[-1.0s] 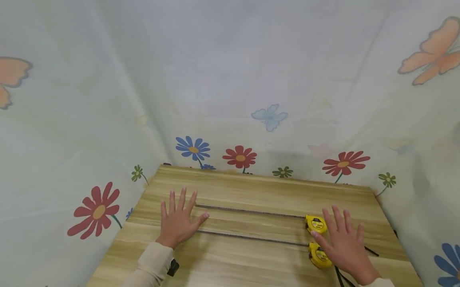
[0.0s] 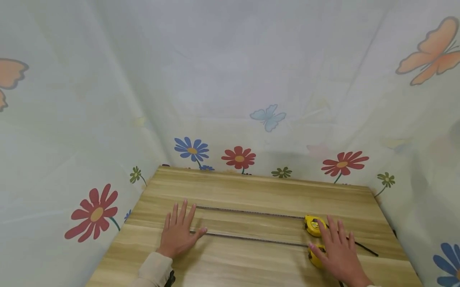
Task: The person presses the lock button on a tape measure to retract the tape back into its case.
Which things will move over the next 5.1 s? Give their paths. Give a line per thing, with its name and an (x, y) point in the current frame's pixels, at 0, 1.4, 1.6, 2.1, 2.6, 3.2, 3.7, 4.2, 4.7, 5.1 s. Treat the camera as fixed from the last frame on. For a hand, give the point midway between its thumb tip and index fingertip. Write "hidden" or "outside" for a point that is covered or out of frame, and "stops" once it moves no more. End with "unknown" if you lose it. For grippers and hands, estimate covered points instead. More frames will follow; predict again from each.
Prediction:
yellow tape measure: (315, 257) (315, 257) (315, 257) (315, 256) (321, 254) (329, 242) (333, 235) (334, 227) (333, 226) (337, 227)
left hand: (197, 215) (193, 225) (191, 224) (188, 225) (188, 223) (184, 214) (177, 202) (172, 196) (167, 196) (166, 195)
right hand: (305, 229) (300, 249) (303, 252) (304, 254) (307, 250) (313, 237) (313, 230) (315, 231) (317, 236) (318, 221)

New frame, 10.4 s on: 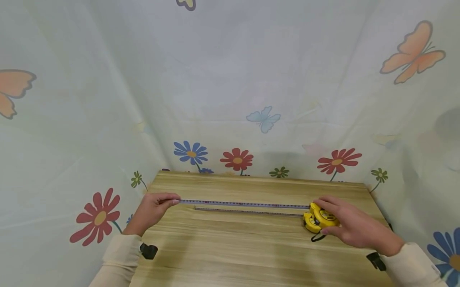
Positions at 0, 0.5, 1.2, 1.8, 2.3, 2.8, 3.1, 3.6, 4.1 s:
left hand: (177, 198) (178, 199) (181, 196) (185, 194) (188, 193) stops

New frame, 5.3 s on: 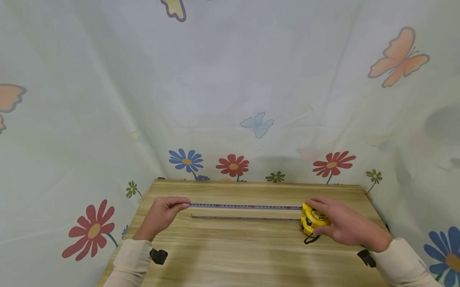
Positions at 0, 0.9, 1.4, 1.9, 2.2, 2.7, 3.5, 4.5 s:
yellow tape measure: (316, 216) (313, 214) (311, 213) (309, 212) stops
right hand: (300, 214) (298, 213) (296, 212) (294, 212) stops

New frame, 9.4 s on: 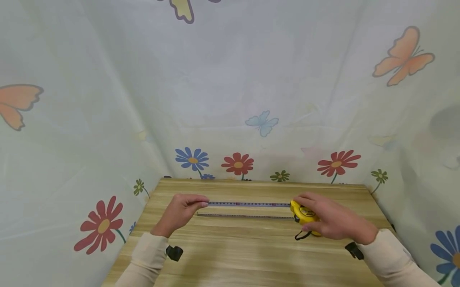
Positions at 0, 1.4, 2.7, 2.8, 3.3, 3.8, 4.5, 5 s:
yellow tape measure: (304, 211) (300, 211) (297, 210) (297, 210) (296, 210) (295, 211) stops
right hand: (290, 212) (287, 212) (283, 211) (282, 211) (282, 211) (281, 212) stops

